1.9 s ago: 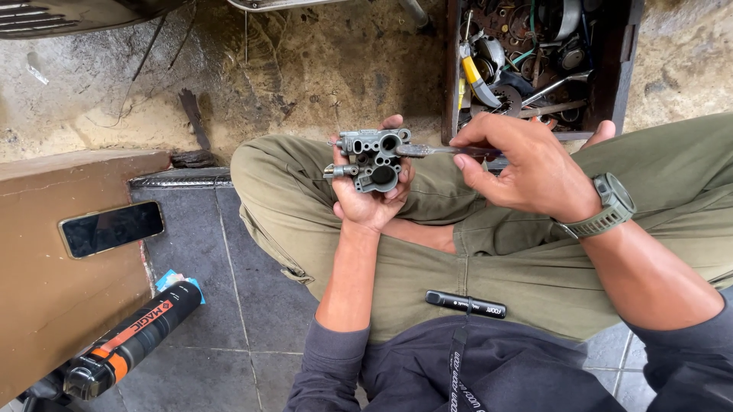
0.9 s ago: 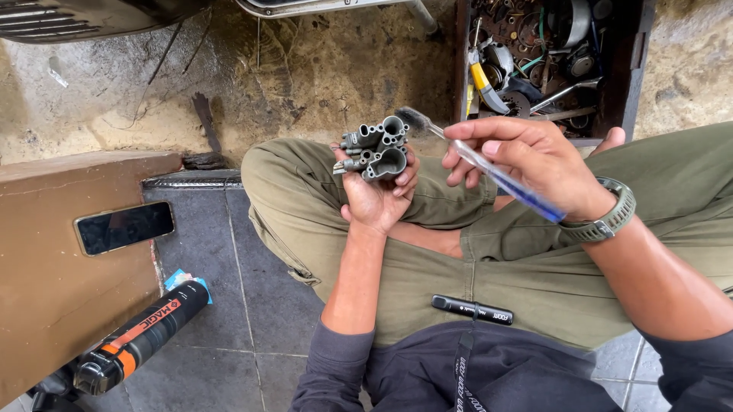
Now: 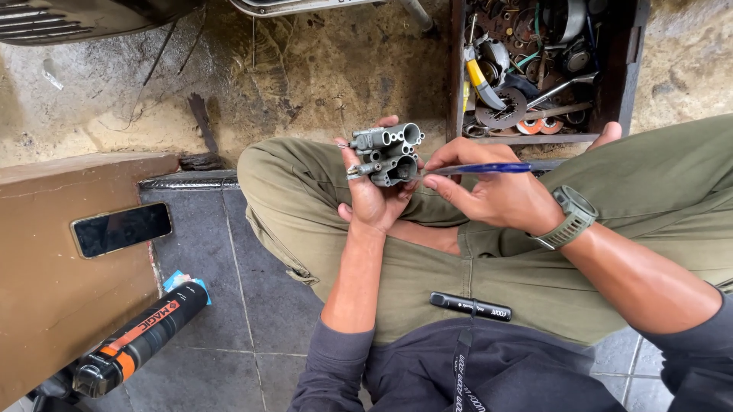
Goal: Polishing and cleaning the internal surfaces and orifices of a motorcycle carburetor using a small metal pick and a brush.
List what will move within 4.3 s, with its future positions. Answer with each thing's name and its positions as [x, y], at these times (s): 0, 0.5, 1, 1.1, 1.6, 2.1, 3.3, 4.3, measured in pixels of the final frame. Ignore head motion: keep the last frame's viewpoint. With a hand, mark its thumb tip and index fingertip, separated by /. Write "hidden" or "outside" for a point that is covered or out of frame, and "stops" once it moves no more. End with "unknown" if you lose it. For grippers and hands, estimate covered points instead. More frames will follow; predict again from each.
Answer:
grey metal carburetor body: [386, 154] [382, 153] [376, 156] [376, 157] [379, 162] [375, 162] [395, 158] [402, 151]
toothbrush with blue and clear handle: [460, 169] [490, 151] [465, 151] [463, 154] [470, 148] [520, 112] [507, 120] [491, 123]
left hand: [326, 143]/[390, 117] [325, 142]/[391, 119] [323, 148]/[388, 117] [324, 149]/[390, 116] [325, 153]/[393, 116] [332, 146]/[399, 121] [357, 147]/[399, 147] [362, 137]/[424, 148]
right hand: [432, 178]/[429, 166] [455, 164]/[458, 151] [451, 151]/[450, 146] [452, 153]/[449, 148] [465, 147]/[461, 144] [522, 105]/[509, 105] [483, 134]/[487, 116] [480, 124]/[484, 114]

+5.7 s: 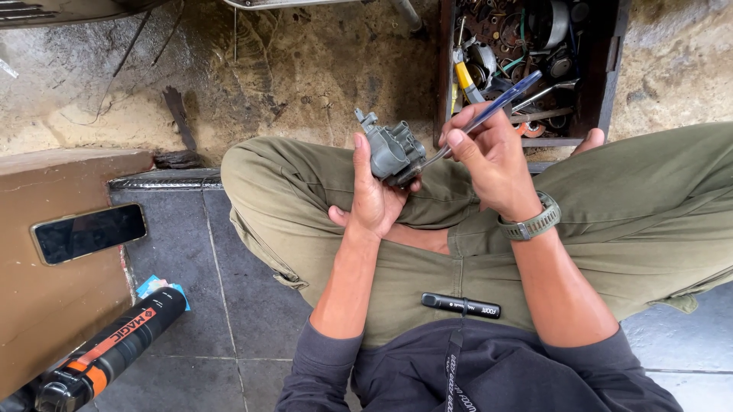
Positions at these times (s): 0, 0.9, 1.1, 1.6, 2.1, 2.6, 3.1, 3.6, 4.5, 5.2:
left hand: [348, 132]/[410, 142] [355, 132]/[408, 142] [353, 136]/[409, 145] [365, 132]/[410, 148] [366, 129]/[408, 144] [365, 130]/[407, 143] [367, 129]/[410, 145] [363, 134]/[406, 144] [353, 128]/[405, 134] [346, 124]/[400, 133]
right hand: [451, 132]/[455, 120] [449, 136]/[448, 118] [451, 137]/[447, 116] [463, 131]/[459, 108] [466, 132]/[467, 110] [454, 139]/[456, 118] [462, 133]/[464, 115] [451, 139]/[456, 120] [455, 134]/[461, 120] [466, 124]/[471, 115]

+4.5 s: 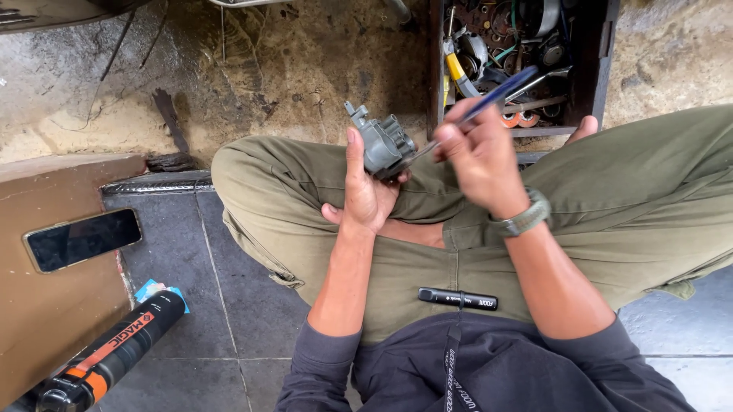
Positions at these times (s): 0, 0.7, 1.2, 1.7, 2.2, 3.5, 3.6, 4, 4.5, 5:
right hand: [445, 129]/[451, 115] [457, 119]/[461, 109] [442, 126]/[447, 116] [451, 120]/[455, 113] [435, 130]/[438, 122] [456, 114]/[458, 107] [441, 127]/[444, 118] [444, 122]/[448, 114] [438, 126]/[442, 116] [454, 117]/[457, 109]

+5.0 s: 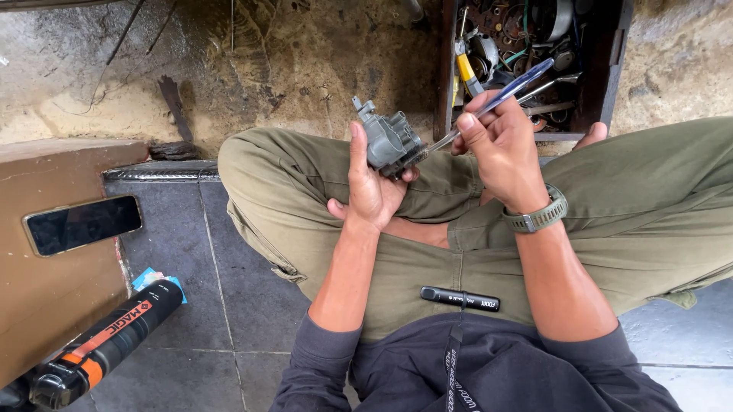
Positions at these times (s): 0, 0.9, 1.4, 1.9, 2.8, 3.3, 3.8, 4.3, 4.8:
toothbrush with blue and clear handle: [474, 118] [467, 123] [482, 114] [467, 122] [470, 120] [468, 121] [479, 118] [471, 121] [454, 125]
right hand: [466, 116]/[469, 108] [450, 124]/[456, 117] [469, 116]/[474, 108] [452, 125]/[459, 117] [457, 119]/[463, 111] [456, 122]/[462, 114] [476, 110]/[478, 103] [455, 124]/[460, 113] [436, 133]/[442, 122]

